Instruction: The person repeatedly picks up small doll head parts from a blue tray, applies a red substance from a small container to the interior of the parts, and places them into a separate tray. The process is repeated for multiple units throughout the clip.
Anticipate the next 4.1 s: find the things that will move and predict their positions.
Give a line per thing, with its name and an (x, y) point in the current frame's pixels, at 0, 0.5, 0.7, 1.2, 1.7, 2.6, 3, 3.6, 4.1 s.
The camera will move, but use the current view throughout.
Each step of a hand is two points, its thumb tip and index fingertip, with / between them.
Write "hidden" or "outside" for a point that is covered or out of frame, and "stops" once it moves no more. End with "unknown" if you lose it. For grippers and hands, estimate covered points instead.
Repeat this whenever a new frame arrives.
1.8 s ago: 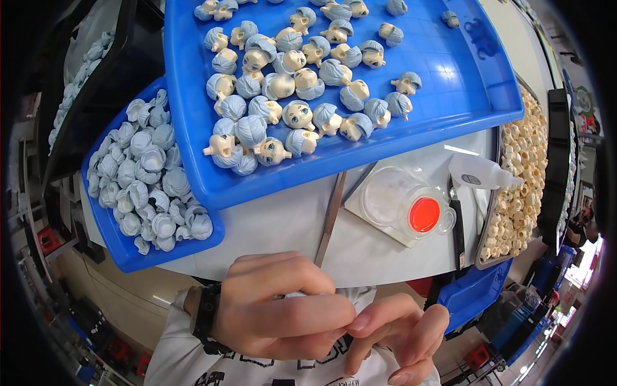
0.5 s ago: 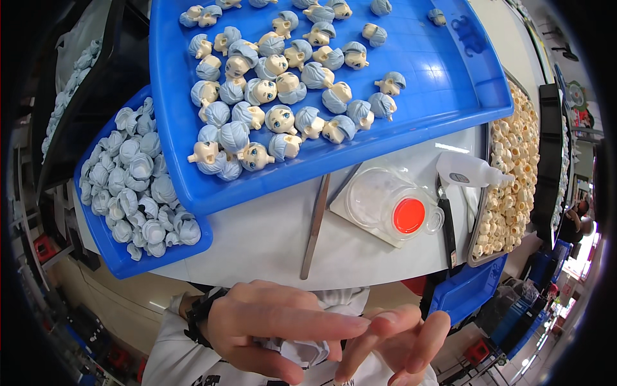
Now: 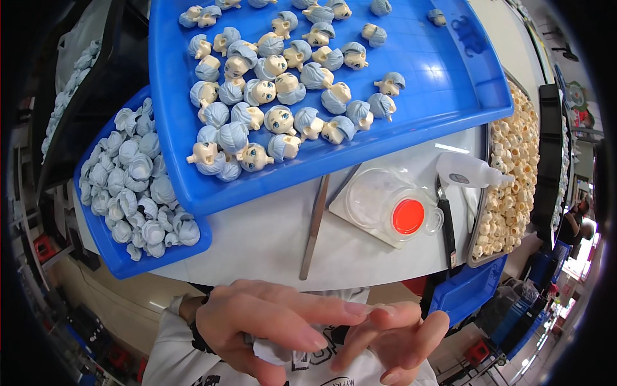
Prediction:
bunch of light blue doll hair pieces: (275, 351) (274, 358) (280, 378) (287, 371) (292, 365) (260, 343) (262, 331) (252, 324) (263, 330)
left hand: (247, 376)/(285, 337) outside/(289, 347) outside/(307, 356) (311, 380)/(305, 357) (302, 376)/(308, 346) (236, 364)/(291, 359) (238, 353)/(296, 340) (218, 330)/(281, 325) (227, 352)/(297, 332)
right hand: (393, 378)/(414, 355) (383, 374)/(405, 345) (373, 373)/(397, 352) (368, 367)/(392, 352) (346, 348)/(384, 337) (389, 336)/(397, 292) (385, 340)/(362, 309) (346, 331)/(372, 314) (348, 330)/(352, 313)

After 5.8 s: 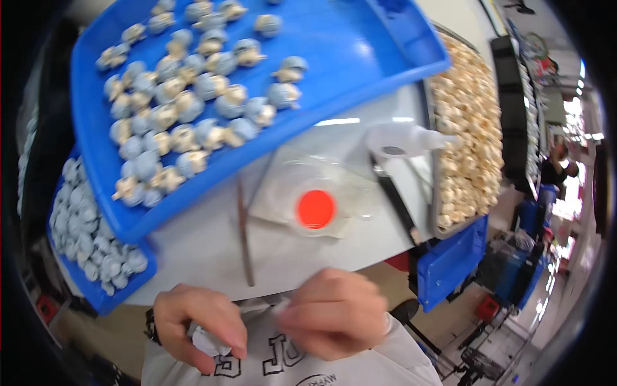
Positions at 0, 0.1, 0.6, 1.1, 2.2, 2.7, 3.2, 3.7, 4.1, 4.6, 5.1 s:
bunch of light blue doll hair pieces: (209, 341) (219, 335) (233, 327) (222, 289) (242, 302) (198, 273) (205, 276) (203, 284) (208, 290) stops
cream doll head: hidden hidden hidden (443, 219) (401, 258) (402, 228) (405, 227) (371, 243) (342, 223) stops
left hand: (211, 373)/(234, 339) (222, 371)/(240, 328) (243, 355)/(242, 309) (217, 317)/(240, 257) (268, 319)/(277, 284) (194, 287)/(203, 241) (204, 292)/(216, 252) (207, 305)/(219, 256) (224, 318)/(221, 264) (227, 324)/(226, 271) (228, 319)/(227, 268)
right hand: (292, 316)/(281, 310) (287, 319)/(265, 308) (387, 295)/(384, 281) (439, 225)/(450, 216) (392, 266)/(412, 241) (392, 242)/(412, 216) (395, 240)/(414, 217) (368, 257)/(379, 226) (351, 243)/(338, 205) (348, 232)/(332, 198) (348, 237)/(338, 200)

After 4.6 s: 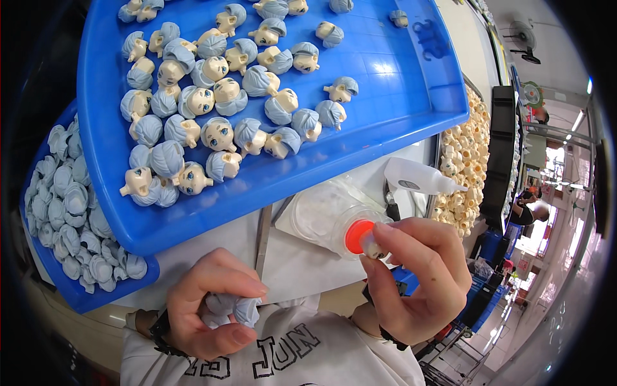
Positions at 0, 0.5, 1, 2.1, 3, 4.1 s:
bunch of light blue doll hair pieces: (231, 310) (232, 306) (234, 306) (255, 324) (255, 332) (255, 344)
cream doll head: (374, 244) (373, 245) (377, 245) (300, 324) (281, 341) hidden
left hand: (253, 341)/(250, 286) (255, 336)/(252, 282) (260, 336)/(253, 280) (288, 342)/(283, 302) (286, 368)/(281, 333) (288, 378)/(282, 355)
right hand: (372, 255)/(379, 229) (370, 259)/(382, 231) (373, 261)/(392, 235) (298, 337)/(302, 309) (291, 336)/(296, 323) (285, 352)/(285, 352)

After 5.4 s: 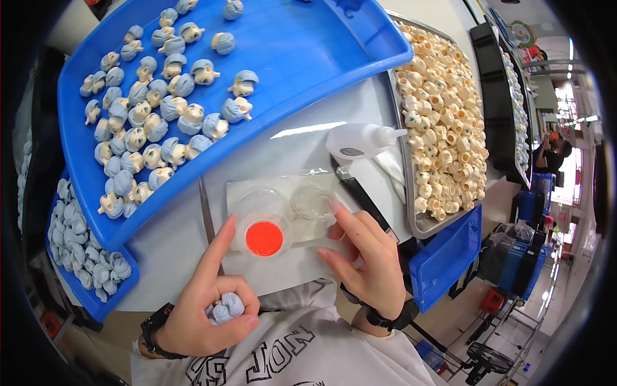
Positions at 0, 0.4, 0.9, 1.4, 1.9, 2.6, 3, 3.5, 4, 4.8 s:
bunch of light blue doll hair pieces: (225, 309) (224, 319) (186, 286) (197, 296) (213, 303) (222, 330) (225, 327) (221, 309) (213, 305) (203, 316)
cream doll head: hidden hidden (423, 203) (424, 204) (427, 210) (368, 263) (249, 335) (280, 251) (287, 251) (229, 329)
left hand: (252, 321)/(226, 227) (250, 334)/(231, 241) (176, 288)/(199, 246) (187, 296)/(232, 300) (204, 302)/(247, 292) (243, 356)/(258, 334) (248, 357)/(266, 326) (235, 326)/(264, 296) (224, 325)/(254, 298) (240, 334)/(234, 307)
right hand: (325, 254)/(333, 201) (337, 242)/(340, 191) (421, 207)/(430, 200) (427, 212)/(431, 200) (428, 216)/(432, 201) (262, 350)/(243, 349) (302, 333)/(296, 332) (304, 260)/(282, 239) (311, 265)/(293, 240) (267, 349)/(267, 319)

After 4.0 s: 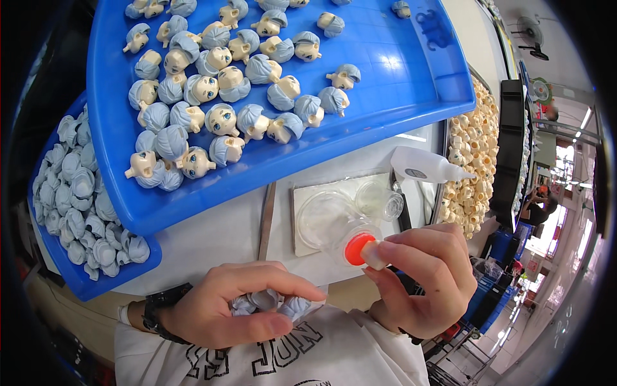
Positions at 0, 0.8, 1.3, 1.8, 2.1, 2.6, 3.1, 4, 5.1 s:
bunch of light blue doll hair pieces: (270, 305) (249, 315) (255, 316) (263, 328) (268, 324) (246, 316) (228, 285) (248, 329) (262, 311)
cream doll head: (375, 255) (325, 334) (314, 330) (306, 345) (315, 349) (241, 305) (181, 48) stops
cream doll head: hidden hidden hidden hidden hidden hidden (451, 217) (305, 346) (415, 246)
left hand: (296, 328)/(312, 297) (289, 334)/(297, 307) (300, 341)/(303, 303) (299, 379)/(313, 332) (290, 377)/(314, 300) (267, 345)/(278, 292) (217, 276)/(262, 231) (294, 363)/(311, 334) (300, 332)/(284, 225)
right hand: (372, 268)/(385, 246) (315, 347)/(343, 319) (297, 355)/(324, 303) (295, 338)/(309, 314) (304, 339)/(317, 323) (386, 298)/(412, 264) (441, 219)/(451, 212) (299, 356)/(313, 342) (420, 251)/(417, 232)

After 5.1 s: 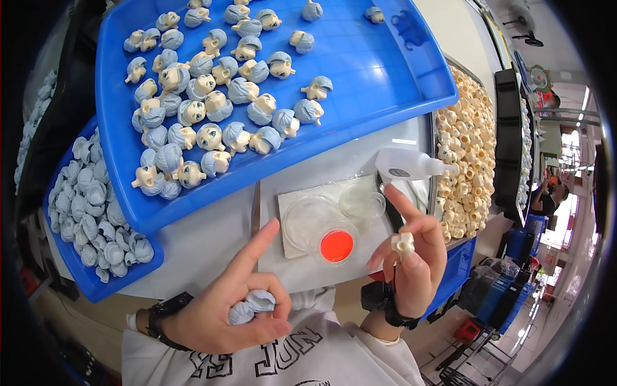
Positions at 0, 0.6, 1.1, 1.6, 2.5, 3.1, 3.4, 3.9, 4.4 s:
bunch of light blue doll hair pieces: (251, 306) (283, 297) (296, 283) (280, 286) (256, 286) (249, 289) (252, 282) (254, 284) (248, 306)
cream doll head: (403, 244) (392, 260) (390, 278) (407, 320) (371, 243) (363, 238) (363, 238) (371, 244) (316, 299)
left hand: (286, 327)/(273, 228) (312, 313)/(281, 213) (328, 297)/(292, 199) (319, 300)/(302, 222) (276, 298)/(294, 268) (263, 290)/(290, 255) (265, 287)/(290, 252) (274, 279)/(292, 242) (297, 310)/(306, 266)
right hand: (407, 248)/(404, 231) (400, 266)/(393, 246) (399, 285)/(394, 264) (388, 338)/(406, 305) (368, 259)/(380, 231) (362, 251)/(369, 223) (362, 252)/(371, 229) (360, 260)/(382, 240) (315, 308)/(332, 288)

